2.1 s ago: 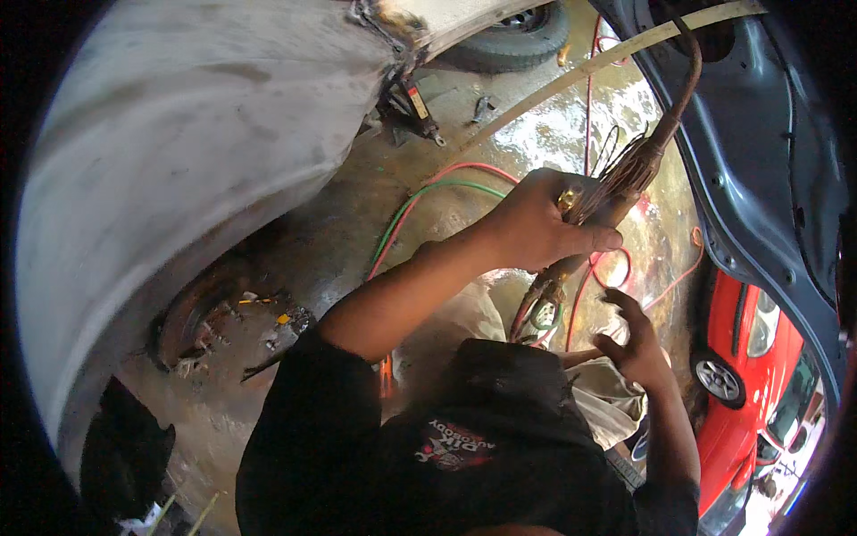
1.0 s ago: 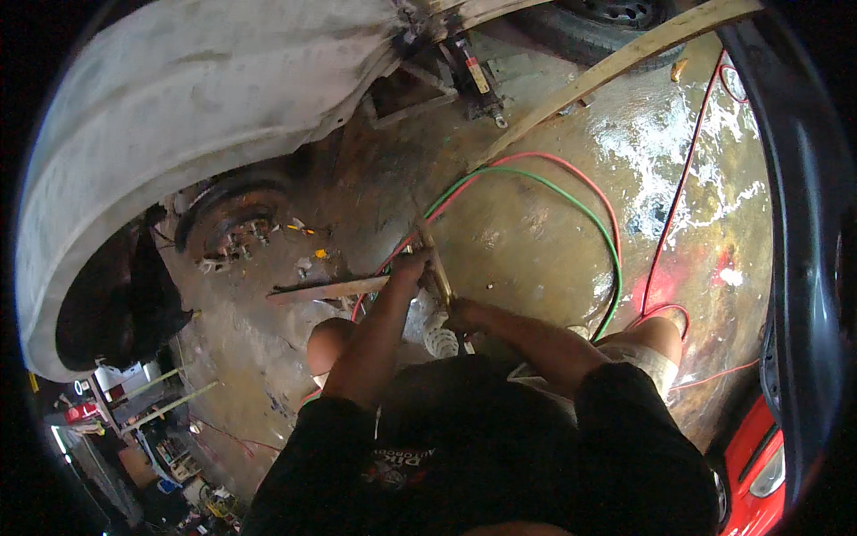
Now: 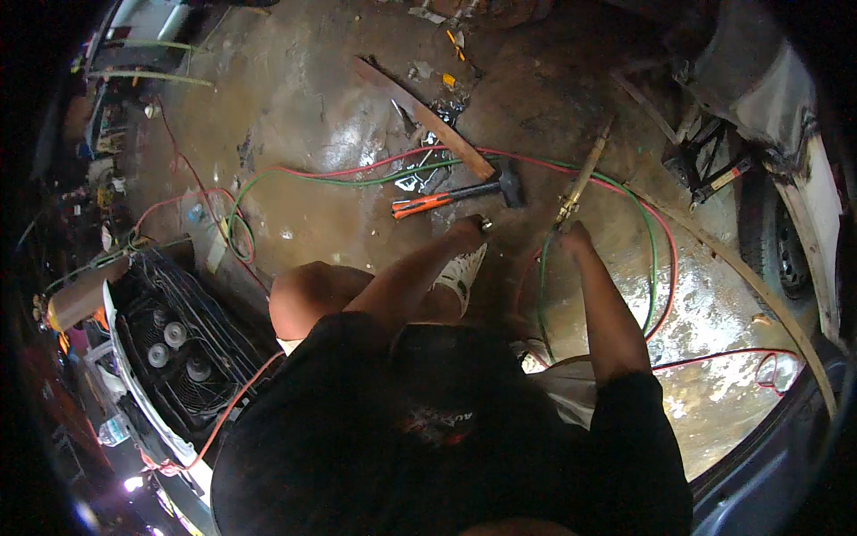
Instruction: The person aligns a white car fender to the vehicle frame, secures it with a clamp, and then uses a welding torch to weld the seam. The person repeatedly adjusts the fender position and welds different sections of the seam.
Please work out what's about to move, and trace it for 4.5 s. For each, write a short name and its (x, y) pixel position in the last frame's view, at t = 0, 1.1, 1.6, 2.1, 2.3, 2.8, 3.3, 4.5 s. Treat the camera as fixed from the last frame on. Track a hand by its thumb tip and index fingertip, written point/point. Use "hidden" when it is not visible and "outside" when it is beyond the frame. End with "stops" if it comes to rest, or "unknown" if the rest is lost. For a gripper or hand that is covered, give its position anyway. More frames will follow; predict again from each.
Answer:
brass welding torch with hoses: (584, 177) (579, 200) stops
right hand: (553, 242)/(564, 225) (665, 235)/(682, 213) (782, 177)/(801, 177) (763, 92)/(789, 92) unknown

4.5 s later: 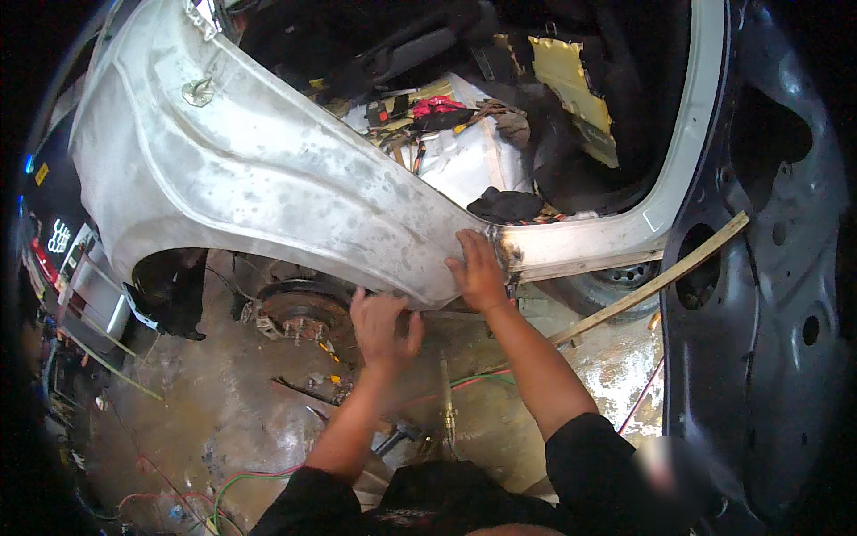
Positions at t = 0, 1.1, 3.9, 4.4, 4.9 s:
yellow-handled screwdriver: hidden hidden hidden (298, 400) (543, 171)
left hand: (415, 314)/(401, 300) (402, 407)/(390, 384) unknown
right hand: (450, 260)/(463, 233) (487, 242)/(490, 219) (483, 183)/(489, 167) (391, 414)/(348, 342) (530, 164)/(538, 156)

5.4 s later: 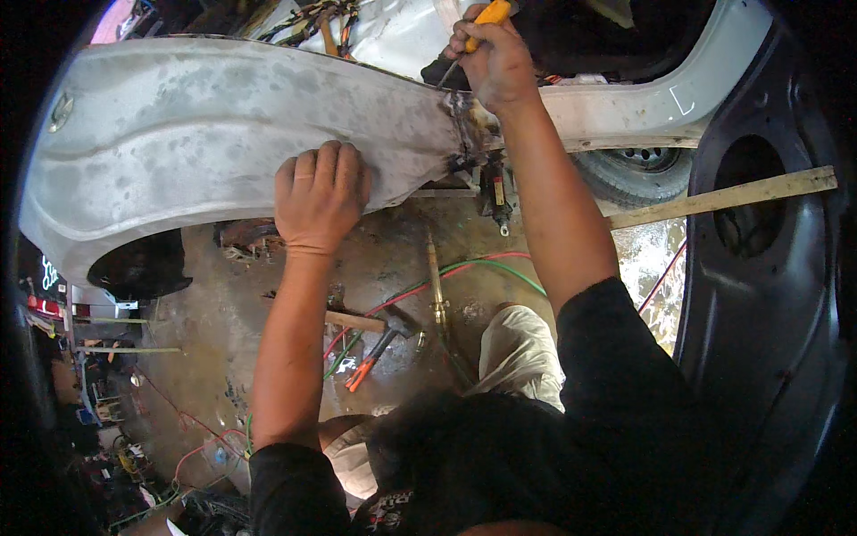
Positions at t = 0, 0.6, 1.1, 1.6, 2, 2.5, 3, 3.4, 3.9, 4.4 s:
yellow-handled screwdriver: (475, 33) (445, 44) (436, 63) (438, 64) (437, 69) (435, 61) (423, 33) (436, 51) stops
left hand: (356, 163)/(346, 146) (358, 161)/(347, 151) (357, 160)/(347, 154) (356, 157)/(350, 151) (350, 159)/(340, 155) (352, 157)/(345, 155) (359, 161)/(349, 147) (419, 32)/(443, 5) (420, 33)/(444, 11) (402, 35)/(426, 14)
right hand: (468, 22)/(471, 17) outside/(439, 10) (412, 7)/(423, 18) (413, 5)/(425, 18) (433, 9)/(442, 21) (403, 17)/(420, 26) (402, 23)/(418, 37) (415, 35)/(427, 32) outside outside

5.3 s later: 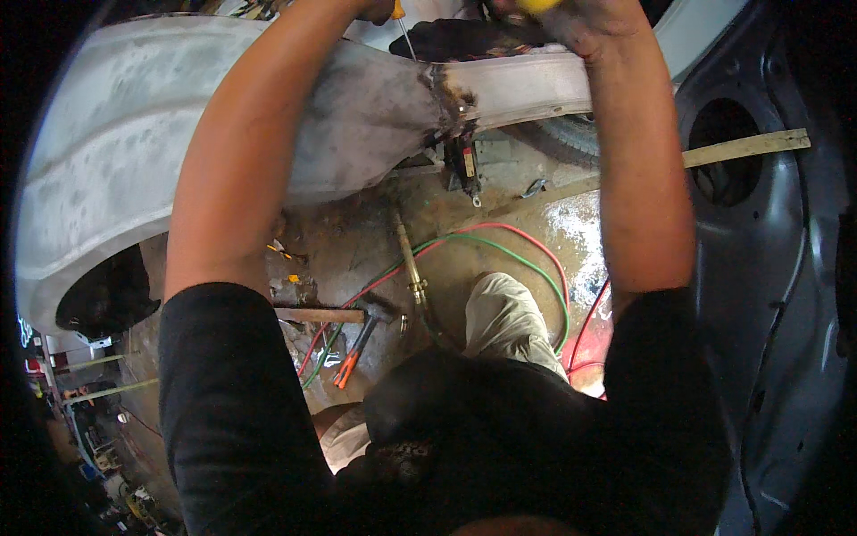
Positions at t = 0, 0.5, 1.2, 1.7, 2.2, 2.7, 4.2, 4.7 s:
yellow-handled screwdriver: (399, 16) (412, 40) (418, 47) (422, 47) hidden hidden (411, 38) (427, 39)
rusty locking pliers: (516, 8) (479, 62) (446, 56) (440, 55) (443, 56) (424, 57) (436, 46) (450, 49)
left hand: (375, 16)/outside (373, 20)/outside (386, 11)/outside (389, 10)/outside (391, 11)/outside (391, 9)/outside outside outside
right hand: outside (513, 89)/(518, 43) (497, 71)/(477, 44) (481, 52)/(463, 26) (498, 52)/(487, 32) (472, 43)/(466, 30) (492, 44)/(485, 29) (499, 48)/(492, 35)

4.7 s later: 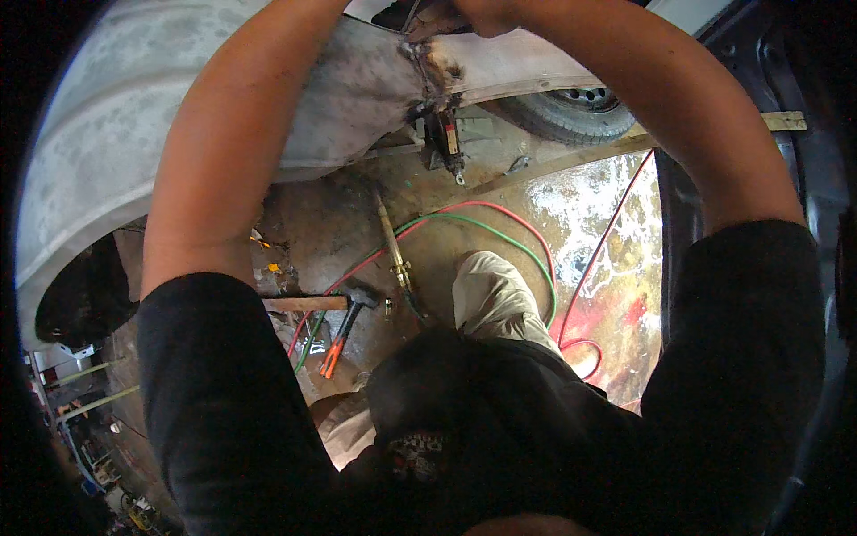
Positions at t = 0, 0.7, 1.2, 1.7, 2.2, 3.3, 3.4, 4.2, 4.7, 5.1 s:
yellow-handled screwdriver: (411, 12) outside outside outside (464, 29) stops
rusty locking pliers: (437, 20) (422, 26) (432, 13) outside outside (268, 342) (283, 356) (257, 468) (266, 458) (256, 472)
left hand: outside outside outside outside (372, 82)/(340, 35) (359, 456)/(296, 349) (370, 472)/(319, 365) (198, 527)/(183, 479) (194, 499)/(196, 473) (166, 479)/(164, 449)
right hand: (488, 18)/(480, 6) (486, 8)/(483, 2) (482, 17)/outside (536, 14)/outside (504, 36)/(518, 25) (409, 323)/(402, 318) (408, 346)/(403, 345) (356, 421)/(380, 411) (343, 414)/(339, 377) (362, 489)/(250, 392)

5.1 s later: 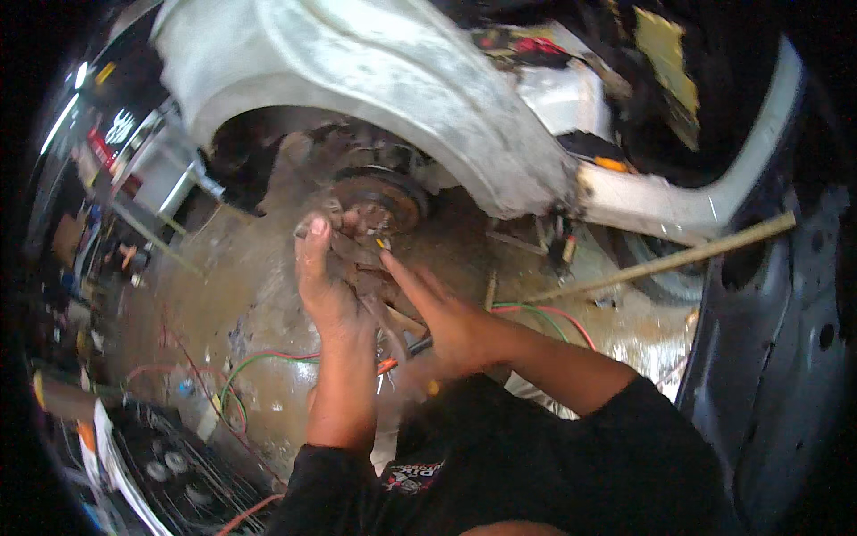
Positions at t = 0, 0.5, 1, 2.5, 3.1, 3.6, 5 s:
rusty locking pliers: (368, 281) (614, 109) (630, 131) (597, 144) stops
left hand: (313, 224)/(328, 218) (412, 187)/(432, 185) (447, 171)/(462, 154) (451, 182)/(463, 169) (450, 177)/(459, 161) (449, 177)/(457, 160) (441, 172)/(460, 157)
right hand: (399, 377)/(398, 254) (601, 133)/(606, 90) (628, 151)/(641, 148) (620, 155)/(623, 132) (607, 157)/(620, 129) (606, 157)/(621, 130) (628, 163)/(635, 164)

